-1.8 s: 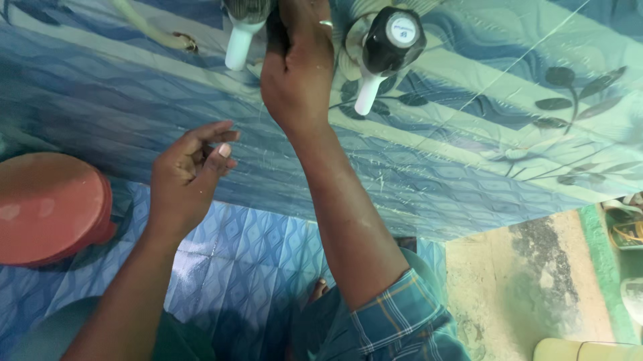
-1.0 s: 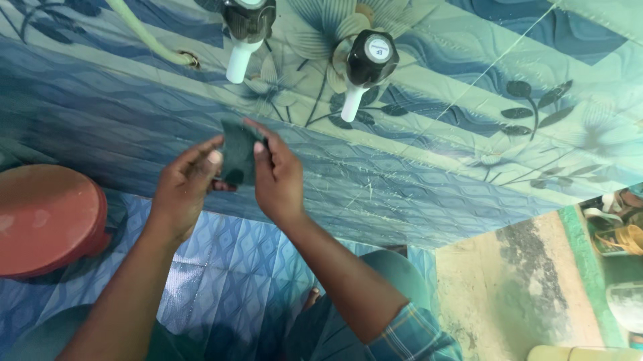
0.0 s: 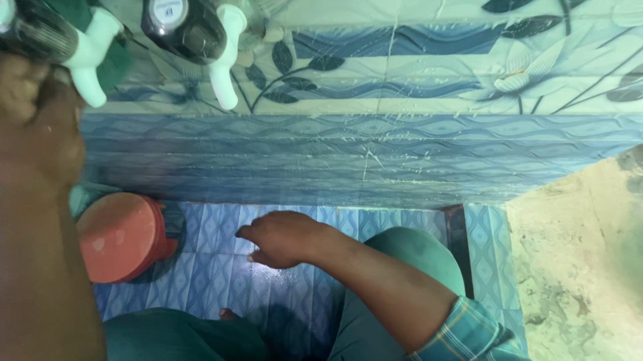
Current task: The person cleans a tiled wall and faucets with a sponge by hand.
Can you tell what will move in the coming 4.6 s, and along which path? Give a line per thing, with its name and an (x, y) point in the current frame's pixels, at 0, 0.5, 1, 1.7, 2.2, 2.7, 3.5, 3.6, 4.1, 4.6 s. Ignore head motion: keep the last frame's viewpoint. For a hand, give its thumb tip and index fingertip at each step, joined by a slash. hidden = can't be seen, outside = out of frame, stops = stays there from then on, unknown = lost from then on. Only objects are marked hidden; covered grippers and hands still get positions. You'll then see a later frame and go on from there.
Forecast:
green scouring sponge: (109, 62) (88, 75) (81, 57) (78, 57) (85, 63) (94, 80) (79, 88) (71, 113) (68, 110) (82, 83)
left hand: (65, 88)/(74, 76) (45, 89)/(48, 90) (23, 69)/(30, 85) (35, 84)/(31, 70) (32, 92)/(30, 87) (38, 97)/(21, 78) (45, 84)/(73, 72) (47, 88)/(68, 74) (33, 107)/(28, 91) (102, 127)/(100, 87)
right hand: (250, 261)/(238, 236) (255, 263)/(240, 239) (259, 262)/(240, 240) (268, 262)/(246, 245) (267, 265)/(247, 244) (269, 266)/(249, 247) (275, 261)/(247, 248) (276, 262)/(253, 248) (275, 258)/(253, 243) (267, 275)/(251, 247)

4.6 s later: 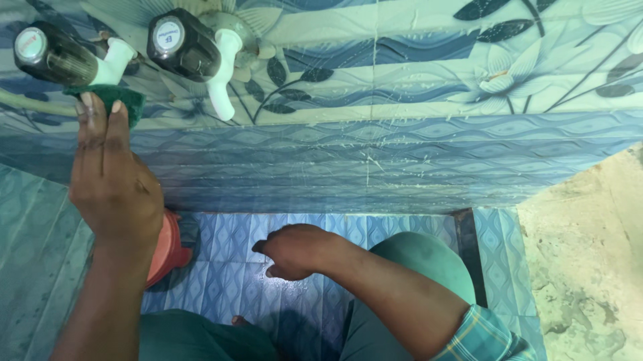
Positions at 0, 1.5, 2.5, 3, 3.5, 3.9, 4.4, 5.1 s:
green scouring sponge: (109, 100) (91, 82) (107, 69) (102, 65) (136, 84) (148, 59) (128, 95) (134, 110)
left hand: (124, 137)/(123, 103) (179, 207)/(184, 187) (188, 202)/(190, 187) (178, 197)/(183, 182) (186, 205)/(193, 192) (189, 205)/(194, 187) (188, 199)/(191, 182) (176, 201)/(183, 187)
right hand: (270, 277)/(256, 251) (98, 115)/(86, 80) (131, 129)/(101, 65) (125, 116)/(94, 51) (152, 95)/(127, 63) (159, 59)/(139, 19) (128, 131)/(124, 33) (132, 120)/(127, 64)

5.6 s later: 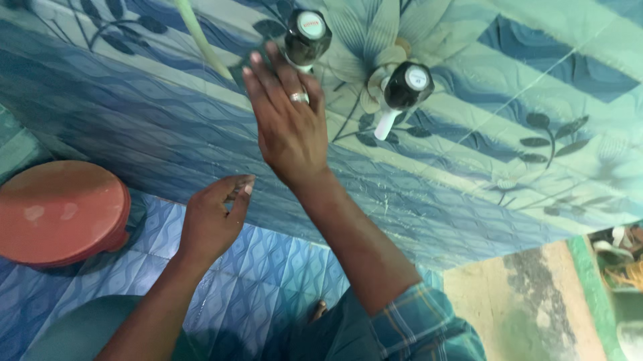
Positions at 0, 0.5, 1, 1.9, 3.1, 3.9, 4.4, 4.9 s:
green scouring sponge: (251, 68) (278, 143) (225, 71) (277, 70) (248, 59) (263, 73) (257, 82) (256, 43)
left hand: (249, 187)/(251, 175) (245, 185)/(256, 177) (230, 94)/(230, 74) (277, 99)/(265, 56) (247, 65)/(255, 57) (246, 75)/(254, 59) (241, 83)/(253, 67) (223, 51)/(237, 33)
right hand: (267, 99)/(247, 66) (301, 174)/(287, 153) (271, 228)/(270, 200) (284, 250)/(258, 217) (289, 267)/(264, 233) (293, 265)/(263, 240) (296, 268)/(266, 242) (293, 263)/(265, 238)

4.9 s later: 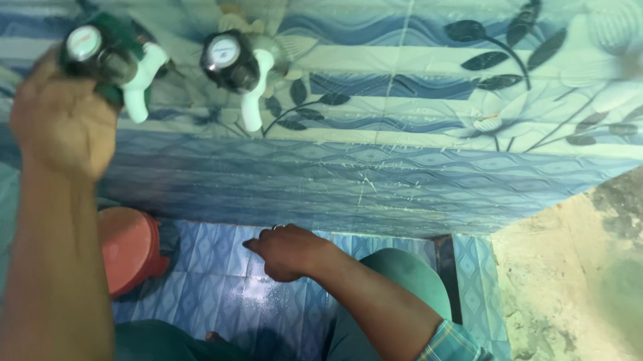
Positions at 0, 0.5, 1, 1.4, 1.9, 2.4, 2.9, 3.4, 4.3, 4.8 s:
green scouring sponge: (113, 60) (205, 161) (242, 189) (327, 83) (290, 67) (275, 86) (229, 77) (259, 100) (244, 128) (156, 124)
left hand: (80, 83)/(79, 60) (184, 167)/(189, 140) (226, 194)/(235, 188) (209, 189)/(221, 179) (211, 192)/(224, 183) (206, 189)/(220, 180) (200, 188)/(212, 177) (206, 195)/(214, 182) (195, 187)/(220, 184) (145, 138)/(163, 130)
right hand: (274, 261)/(246, 241) (238, 227)/(246, 187) (252, 183)/(259, 178) (334, 105)/(348, 95) (289, 81)/(285, 67) (275, 112)/(270, 91) (271, 89)/(252, 84) (290, 120)/(278, 115) (265, 144)/(254, 159) (257, 191)/(248, 193)

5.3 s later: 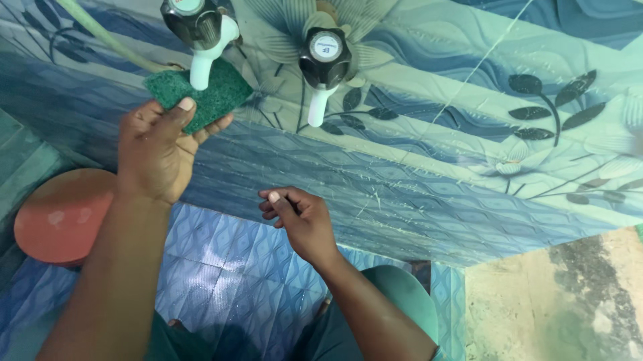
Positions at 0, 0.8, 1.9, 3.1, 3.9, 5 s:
green scouring sponge: (201, 93) (193, 88) (188, 91) (139, 82) outside (137, 5)
left hand: (187, 102)/(201, 97) (187, 93)/(195, 88) (179, 103)/(187, 93) (136, 105)/(144, 108) (115, 37)/outside (98, 33)/outside
right hand: (274, 195)/(262, 195) (269, 200)/(259, 200) (269, 202)/(263, 201) (293, 58)/(325, 14) (297, 234)/(322, 177) (278, 273)/(284, 227)

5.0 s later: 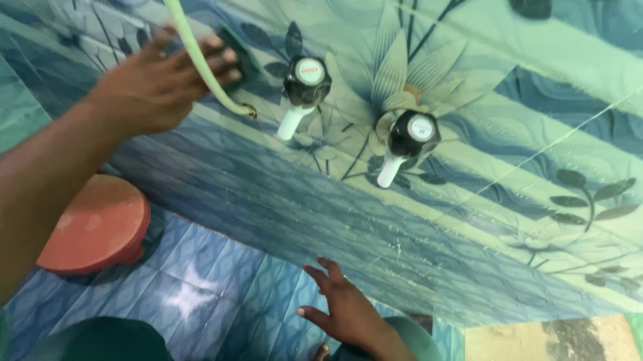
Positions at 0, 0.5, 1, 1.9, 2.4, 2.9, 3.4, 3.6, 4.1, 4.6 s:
green scouring sponge: (233, 58) (222, 58) (216, 87) (209, 128) (95, 66) (136, 93) (218, 103) (221, 115) (227, 143) (203, 189)
left hand: (192, 75)/(230, 54) (224, 92)/(229, 57) unknown
right hand: (298, 312)/(306, 265) (298, 312)/(311, 260) (295, 314)/(310, 261) (297, 322)/(304, 268) (313, 324)/(314, 275) (311, 335)/(307, 291) (309, 336)/(303, 289) (308, 335)/(304, 289) (305, 338)/(299, 292) (303, 336)/(299, 292)

